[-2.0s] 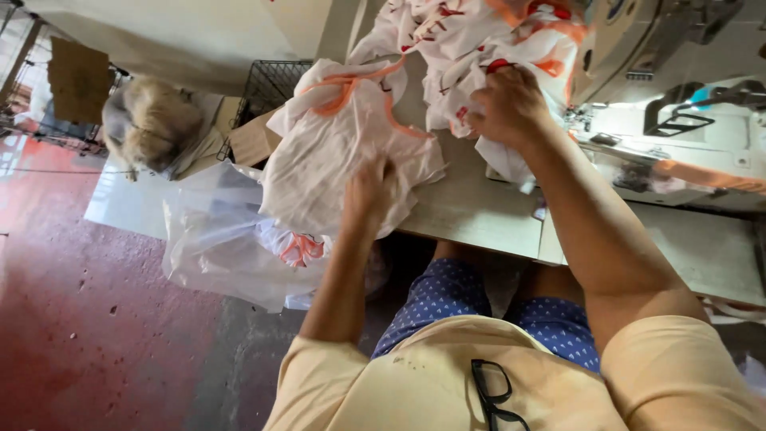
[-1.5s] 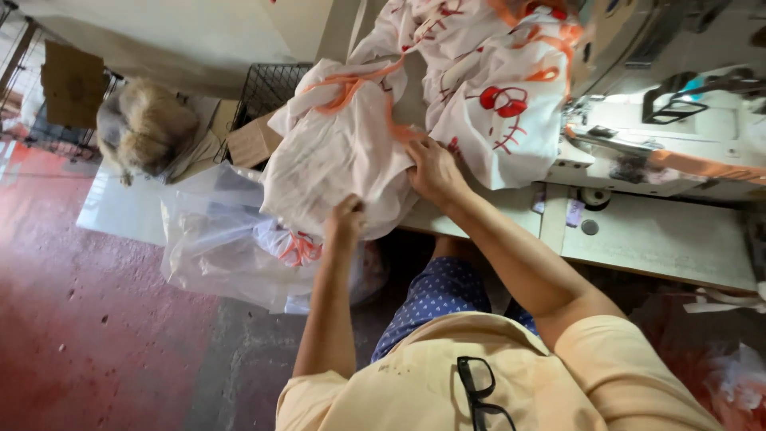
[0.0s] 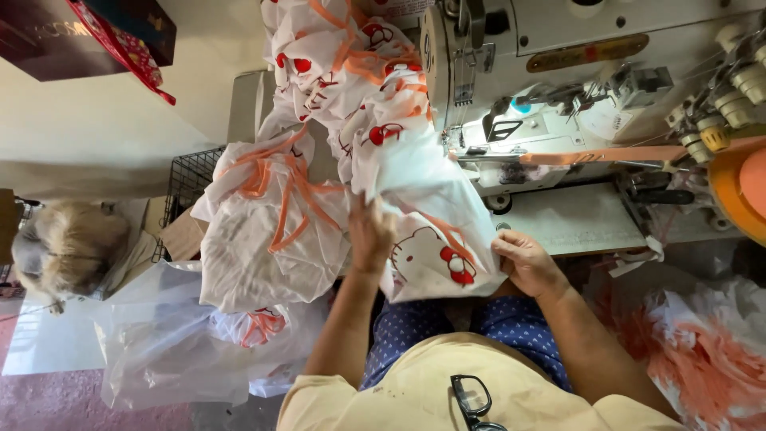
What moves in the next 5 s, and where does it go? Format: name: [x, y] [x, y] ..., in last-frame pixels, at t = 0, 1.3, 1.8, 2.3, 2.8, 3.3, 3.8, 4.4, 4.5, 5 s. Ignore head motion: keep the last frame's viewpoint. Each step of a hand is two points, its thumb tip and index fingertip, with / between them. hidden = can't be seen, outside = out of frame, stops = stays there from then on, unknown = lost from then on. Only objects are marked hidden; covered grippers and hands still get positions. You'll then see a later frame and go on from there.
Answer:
bunch of white printed shirts with orange trim: [329, 60] [329, 60] [326, 57] [318, 3] [250, 110] stops
white Hello Kitty shirt with orange trim: [433, 227] [411, 201] [391, 146] [370, 112] [361, 120] stops
white Hello Kitty shirt with orange trim: [273, 233] [273, 233] [273, 233] [273, 233] [256, 223] [260, 237] [251, 238] [253, 248] [269, 254] [409, 248]
left hand: [384, 210]/[385, 209] [384, 218]/[386, 220] [366, 119]/[348, 95] [305, 46]/[280, 20] [297, 245]/[300, 247] [305, 210]/[298, 167] [311, 261]/[307, 254] [251, 257]/[251, 260] [286, 222]/[260, 239] [451, 198]/[450, 170]
right hand: [494, 241]/[495, 250] [470, 215]/[468, 196] [458, 191]/[449, 174] [458, 232]/[451, 216] [390, 234]/[382, 230] [364, 203]/[360, 176] [342, 208]/[331, 210] [321, 212]/[310, 208] [350, 229]/[339, 229] [486, 229]/[481, 234]

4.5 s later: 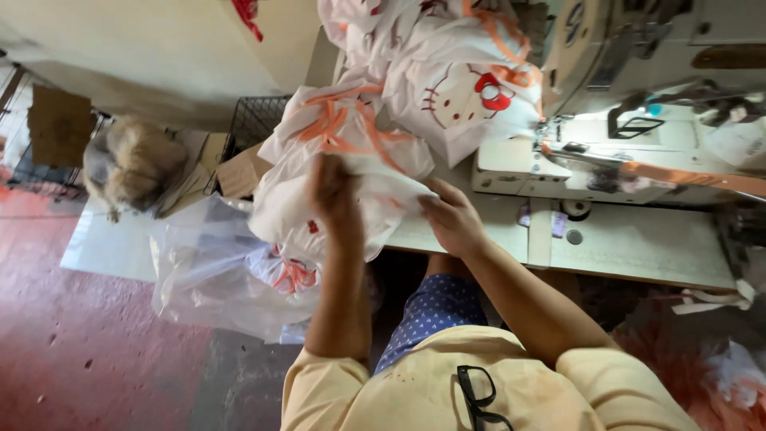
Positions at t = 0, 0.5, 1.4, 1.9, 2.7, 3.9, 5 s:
white Hello Kitty shirt with orange trim: [353, 201] [486, 228] [497, 197] [488, 177] [485, 128] [467, 114] [467, 114]
white Hello Kitty shirt with orange trim: hidden [343, 177] [343, 177] [343, 177] [343, 177] [331, 178] [472, 227]
left hand: [365, 175]/[339, 187] [534, 187]/[540, 158] [485, 128]/[472, 111] [471, 239]/[500, 201] [467, 110]/[492, 79] [365, 235]/[362, 222] [521, 190]/[536, 173]
right hand: [422, 198]/[411, 195] [563, 227]/[557, 231] [540, 235]/[537, 245] [542, 230]/[544, 207] [535, 173]/[536, 161] [382, 219]/[385, 202] [530, 229]/[523, 221]

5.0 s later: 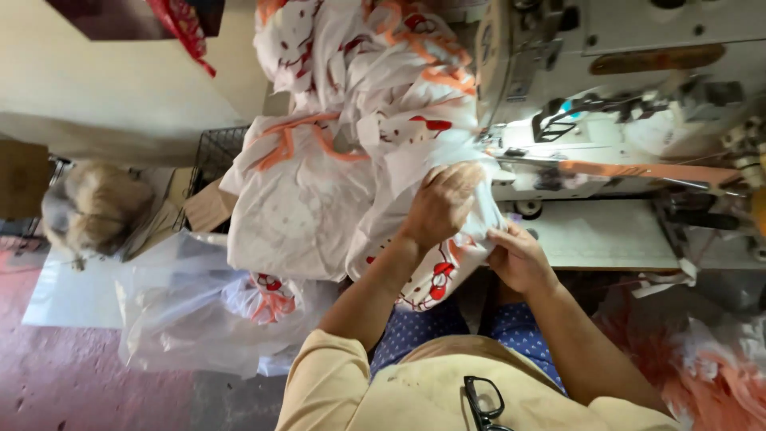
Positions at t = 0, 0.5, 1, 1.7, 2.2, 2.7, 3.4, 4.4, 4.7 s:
white Hello Kitty shirt with orange trim: [431, 233] [457, 236] [468, 229] [454, 193] [438, 180] [422, 136] [407, 118] stops
white Hello Kitty shirt with orange trim: [299, 206] [299, 206] [299, 206] [299, 206] [299, 206] [299, 206] [285, 202] [471, 247] [466, 239]
left hand: [472, 193]/[484, 176] [483, 175]/[474, 164] [424, 224]/[423, 206] [438, 170]/[431, 149] [428, 208]/[453, 190] [412, 140]/[425, 98] [329, 238]/[331, 236] [488, 175]/[478, 145] [421, 225]/[420, 218]
right hand: [488, 230]/[481, 222] [526, 226]/[523, 236] [519, 249]/[517, 255] [489, 217]/[486, 226] [498, 203]/[501, 179] [485, 167]/[488, 155] [349, 220]/[344, 203] [521, 215]/[512, 215] [516, 233]/[512, 238]

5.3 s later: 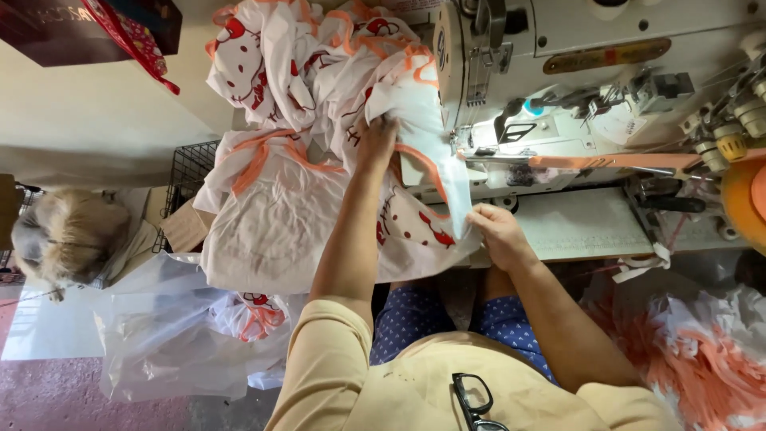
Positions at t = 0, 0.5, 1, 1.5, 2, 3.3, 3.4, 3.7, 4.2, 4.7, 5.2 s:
white Hello Kitty shirt with orange trim: [421, 198] [412, 209] [406, 155] [368, 149] [372, 131] [372, 131] [372, 131] [372, 131] hidden hidden hidden
white Hello Kitty shirt with orange trim: [273, 218] [273, 218] [273, 218] [273, 218] [266, 220] [434, 223] [431, 221] [424, 224] [406, 197] [404, 173] [407, 164]
left hand: [400, 120]/[388, 123] [416, 249]/[431, 213] [404, 148]/[418, 138] [341, 181]/[336, 181] [323, 258]/[326, 250] [394, 223]/[393, 210] [395, 207]/[386, 195] [408, 137]/[388, 121] [417, 239]/[426, 206] [394, 162]/[413, 147] [392, 134]/[362, 106]
right hand: [469, 212]/[467, 220] [474, 234]/[473, 205] [464, 184]/[455, 173] [383, 201]/[373, 186] [334, 234]/[331, 220] [492, 235]/[491, 242] [491, 239]/[490, 246] [478, 242]/[477, 250] [474, 236]/[473, 206] [466, 189]/[454, 173] [465, 206]/[453, 185]

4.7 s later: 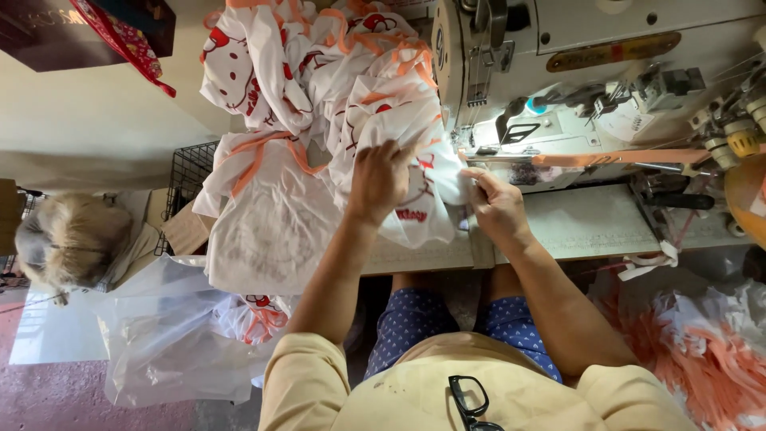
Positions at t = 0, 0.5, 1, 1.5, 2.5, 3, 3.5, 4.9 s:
bunch of white printed shirts with orange trim: [261, 66] [261, 66] [247, 82] [258, 83] stops
white Hello Kitty shirt with orange trim: [409, 174] [410, 162] [370, 128] [365, 121] stops
white Hello Kitty shirt with orange trim: [275, 218] [275, 218] [275, 218] [259, 224] [227, 272] [437, 251] [452, 241] [442, 231]
left hand: [400, 163]/[419, 147] [396, 134]/[364, 105] [278, 78]/[265, 38] [335, 253]/[335, 246] [184, 264]/[165, 263] [445, 200]/[451, 178] [442, 216]/[440, 206] [414, 179]/[393, 156]
right hand: [474, 189]/[461, 172] [472, 207]/[460, 185] [406, 233]/[393, 230] [344, 182]/[344, 189] [329, 192]/[306, 172] [496, 246]/[486, 234] [492, 248]/[484, 231] [494, 260]/[497, 272]

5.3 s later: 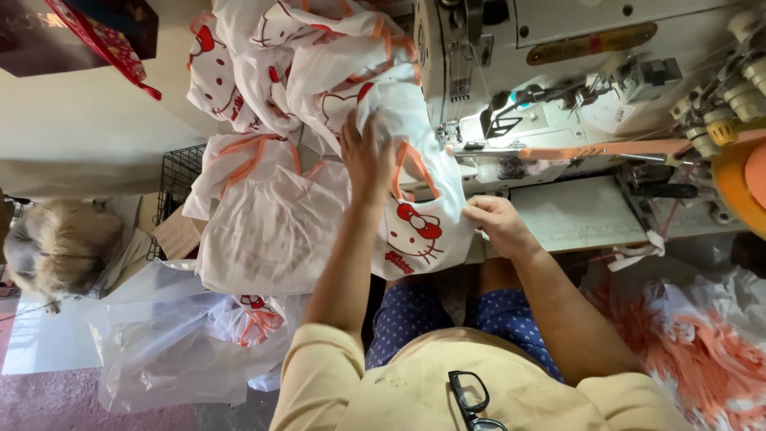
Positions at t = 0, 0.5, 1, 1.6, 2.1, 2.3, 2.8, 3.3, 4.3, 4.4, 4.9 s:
white Hello Kitty shirt with orange trim: [413, 192] [402, 185] [381, 131] [371, 135] stops
white Hello Kitty shirt with orange trim: [273, 221] [273, 221] [273, 221] [252, 226] [260, 233] [221, 249] [401, 235] [412, 217] [402, 192] [403, 191] [389, 163]
left hand: [383, 133]/[376, 114] [407, 220]/[418, 208] [385, 123]/[402, 108] [329, 247]/[330, 237] [245, 253]/[235, 247] [144, 257]/[107, 265] [432, 183]/[431, 154] [429, 203]/[430, 180] [418, 224]/[426, 178] [412, 243]/[422, 197] [386, 159]/[401, 147]
right hand: [463, 207]/[463, 218] [471, 216]/[471, 196] [444, 171]/[442, 163] [344, 155]/[348, 155] [305, 175]/[300, 173] [312, 222]/[283, 190] [477, 232]/[470, 234] [488, 218]/[487, 223] [466, 218]/[459, 196] [468, 222]/[466, 196] [455, 177]/[447, 170]

